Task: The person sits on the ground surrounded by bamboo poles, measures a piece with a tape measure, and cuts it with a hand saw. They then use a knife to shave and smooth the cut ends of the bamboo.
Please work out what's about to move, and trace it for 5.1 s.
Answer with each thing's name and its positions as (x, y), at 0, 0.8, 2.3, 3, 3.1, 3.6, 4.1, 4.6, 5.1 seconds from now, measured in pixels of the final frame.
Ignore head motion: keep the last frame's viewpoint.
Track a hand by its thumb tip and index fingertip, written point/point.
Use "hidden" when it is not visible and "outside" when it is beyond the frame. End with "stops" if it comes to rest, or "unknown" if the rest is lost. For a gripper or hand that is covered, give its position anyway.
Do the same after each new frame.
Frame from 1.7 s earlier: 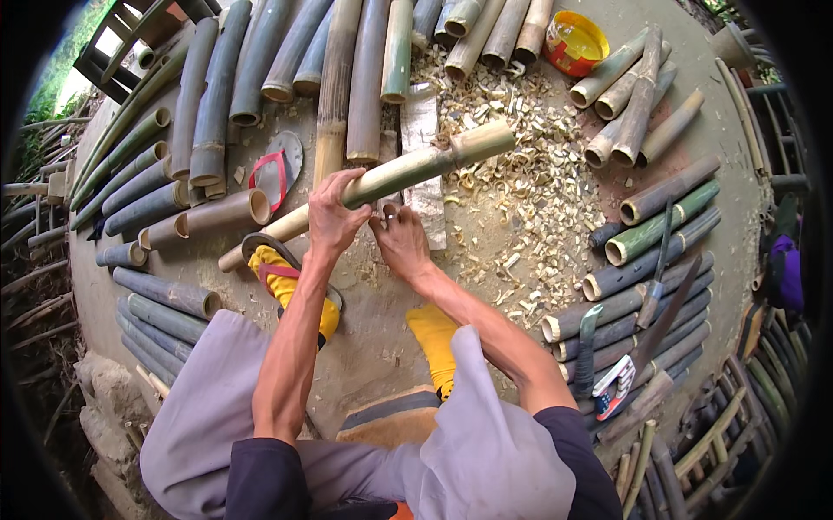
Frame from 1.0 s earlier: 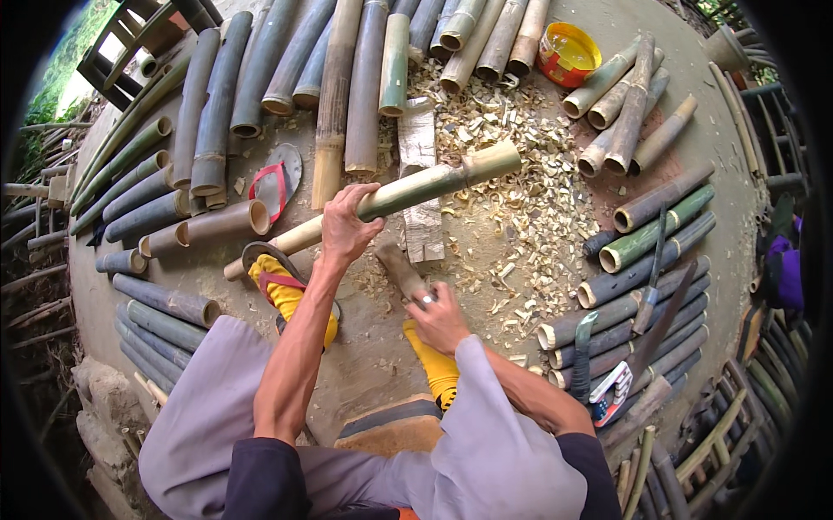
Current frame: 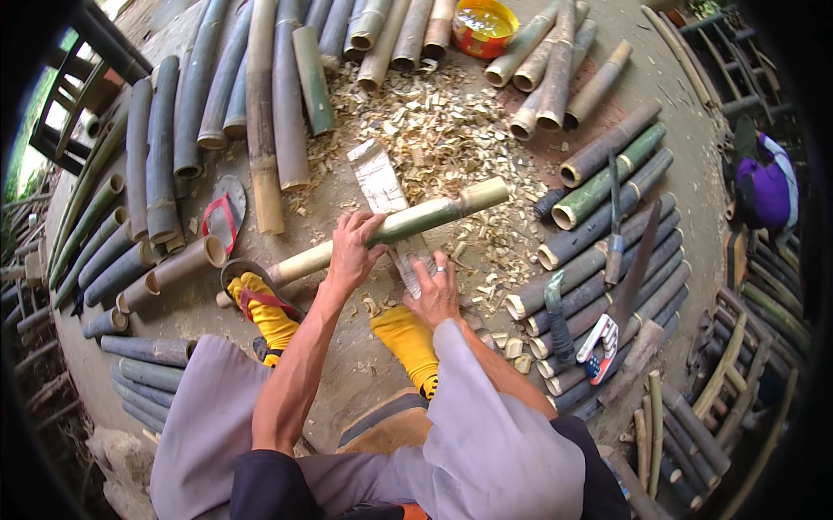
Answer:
tape measure: hidden hidden (406, 322) (344, 284) (334, 276) (317, 264) stops
curved knife with dark wrapped handle: (557, 318) (557, 318) (557, 318) (557, 318) (557, 318) (555, 302) (478, 262) (396, 227) (390, 208)
left hand: (382, 247)/(382, 215) (368, 250)/(370, 221) (419, 331)/(413, 311) (350, 278)/(328, 273) (344, 268)/(317, 258) (334, 254)/(313, 249) stops
right hand: (407, 292)/(412, 255) (491, 387)/(507, 362) (467, 324)/(466, 310) (504, 184)/(503, 187) (503, 187)/(502, 186) (552, 310)/(568, 294) (489, 268)/(488, 264) (409, 234)/(420, 221) (399, 200)/(413, 189)

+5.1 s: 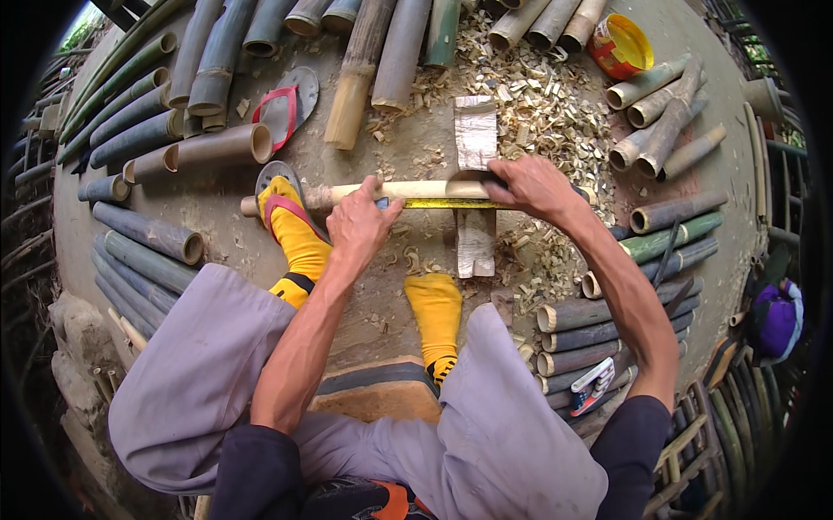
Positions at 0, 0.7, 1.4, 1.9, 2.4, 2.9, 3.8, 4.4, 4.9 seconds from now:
long green and tan bamboo pole: (418, 192) (418, 192) (458, 183) (472, 181) (473, 178) (466, 181) stops
tape measure: (383, 204) (407, 261) (394, 275) hidden hidden hidden hidden hidden hidden
curved knife with dark wrapped handle: (488, 179) (589, 339) (577, 353) stops
hand saw with white handle: (609, 370) (609, 370) (634, 350) (636, 352) (643, 328) (548, 329) (541, 290) (533, 311) (523, 320)
left hand: (399, 201)/(374, 187) (422, 260)/(399, 260) (475, 210)/(485, 176) (502, 205)/(506, 174) (504, 190)/(495, 173) (501, 191)/(491, 174) (501, 191)/(489, 175) (490, 208)/(492, 175) (488, 207)/(492, 181)
right hand: (492, 174)/(507, 168) (575, 342)/(601, 323) (588, 388)/(605, 378) (576, 388)/(590, 384) (571, 397)/(585, 388) (503, 392)/(527, 372) (503, 373)/(523, 353) (498, 390)/(519, 372) (494, 387)/(508, 368)

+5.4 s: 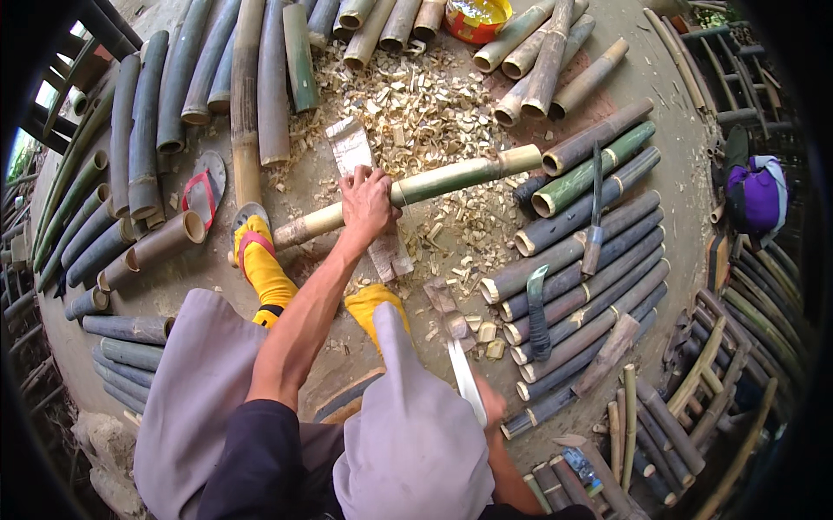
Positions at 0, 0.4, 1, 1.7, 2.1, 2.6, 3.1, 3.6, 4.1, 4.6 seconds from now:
long green and tan bamboo pole: (383, 196) (384, 198) (387, 201) (382, 200) (383, 201) (383, 198) (384, 198) (378, 198) (325, 218) (325, 214)
hand saw with white handle: (439, 299) (453, 339) (431, 273) (422, 264) (408, 225) (414, 229) (420, 232) (410, 222) (423, 224) (467, 342)
right hand: (457, 373)/(469, 344) (463, 406)/(476, 383) (452, 349)/(460, 322) (445, 335)/(450, 318) (432, 307)/(440, 283) (433, 309)/(440, 285) (435, 312)/(443, 286) (432, 302)/(440, 280) (432, 299)/(439, 279) (484, 431)/(495, 414)

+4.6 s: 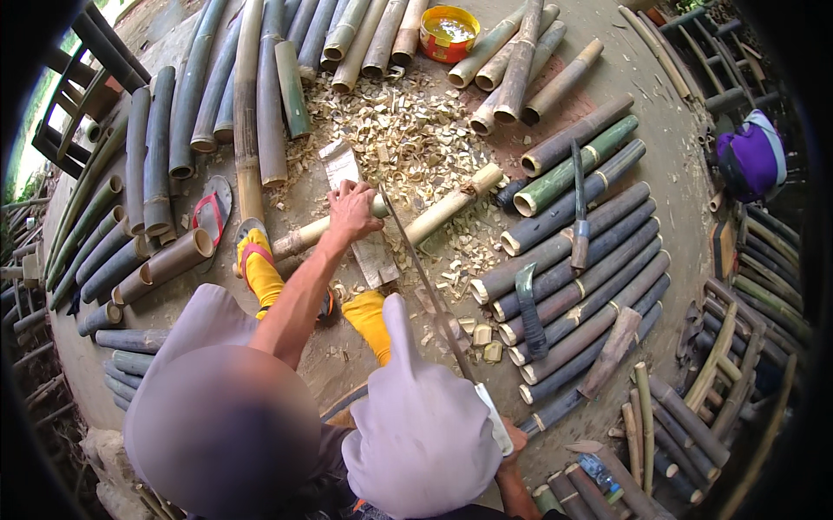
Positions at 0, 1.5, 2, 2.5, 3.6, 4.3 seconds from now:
long green and tan bamboo pole: (319, 230) (243, 295) (256, 467) (277, 480) hidden hidden
whitish wooden plank: (359, 214) (359, 214) (369, 204) (360, 209) (359, 212) (323, 253)
hand saw with white handle: (446, 331) (606, 285) stops
short olive bamboo tube: hidden (233, 426) (233, 426) (236, 429) (240, 249) (230, 297)
left hand: (378, 227)/(375, 196) (261, 370)/(242, 362) (298, 485)/(294, 495) (245, 421)/(224, 416) (252, 226)/(237, 205) (285, 293)/(270, 249)
right hand: (481, 430)/(491, 411) (444, 258)/(433, 239) (417, 260)/(407, 245) (390, 267)/(406, 230) (382, 278)/(399, 243) (392, 260)/(385, 227)

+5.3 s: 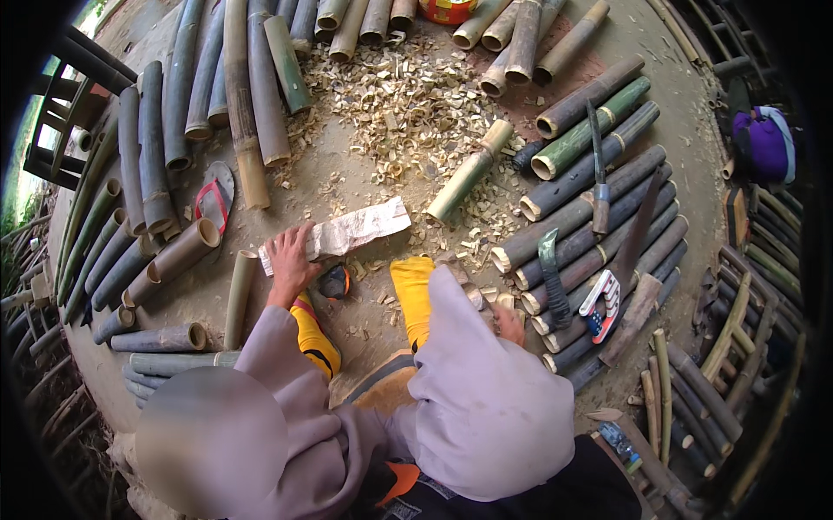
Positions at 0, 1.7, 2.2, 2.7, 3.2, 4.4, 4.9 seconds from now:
short green and tan bamboo piece with a node: (470, 172) (470, 172) (477, 140) (444, 95) (310, 138) (302, 232) (312, 228)
whitish wooden plank: (338, 234) (351, 208) stops
small brown wooden block: (469, 289) (379, 218) (378, 227) stops
long machete with grey collar: (600, 169) (599, 160) (599, 165) (603, 195) (693, 200) (284, 183) (274, 197)
left hand: (314, 267)/(308, 225) (376, 204)/(380, 178) (477, 171)/(459, 139) (471, 78)/(453, 81) (327, 169)/(327, 118) (320, 247)/(299, 207) (327, 246)/(306, 201)
right hand: (486, 321)/(496, 297) (582, 215)/(603, 196) (582, 208)/(602, 198) (587, 191)/(591, 196) (657, 225)/(666, 214) (351, 272)/(368, 241) (351, 261)/(372, 238)

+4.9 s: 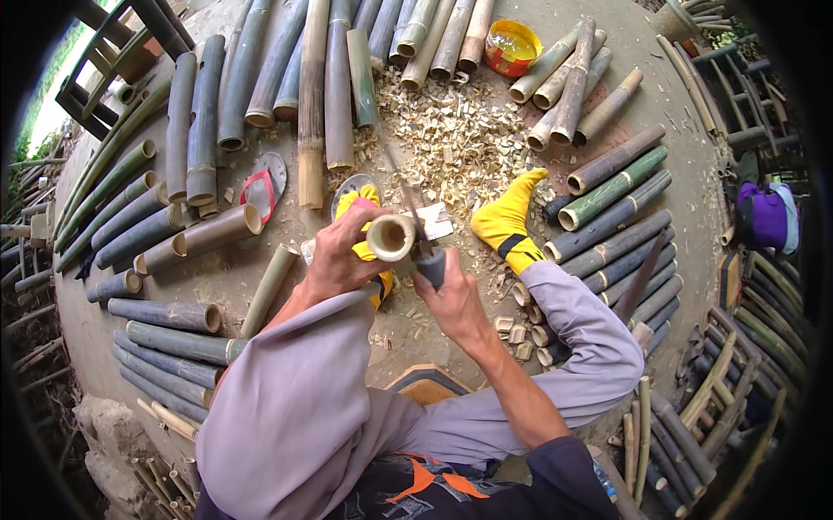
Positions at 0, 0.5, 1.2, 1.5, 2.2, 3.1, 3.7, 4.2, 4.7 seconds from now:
short green and tan bamboo piece with a node: (393, 235) (393, 232) (381, 235) (387, 237) (379, 245) (394, 240) (391, 235) (385, 246) (385, 251)
long machete with grey collar: (409, 201) (410, 209) (471, 170) (403, 198) (450, 182) (411, 204) (423, 189) (444, 205) (403, 191)
left hand: (398, 254)/(390, 210) (397, 252)/(390, 208) (387, 255)/(375, 215) (389, 251)/(381, 214) (394, 265)/(369, 225) (395, 257)/(387, 213) (388, 253)/(377, 213) (382, 269)/(371, 223) (377, 270)/(373, 228)
right hand: (421, 270)/(439, 254) (419, 273)/(435, 264) (448, 276)/(449, 252) (417, 267)/(431, 261) (443, 286)/(457, 270) (414, 279)/(434, 266) (423, 274)/(436, 266) (439, 291)/(448, 288) (420, 284)/(440, 270)

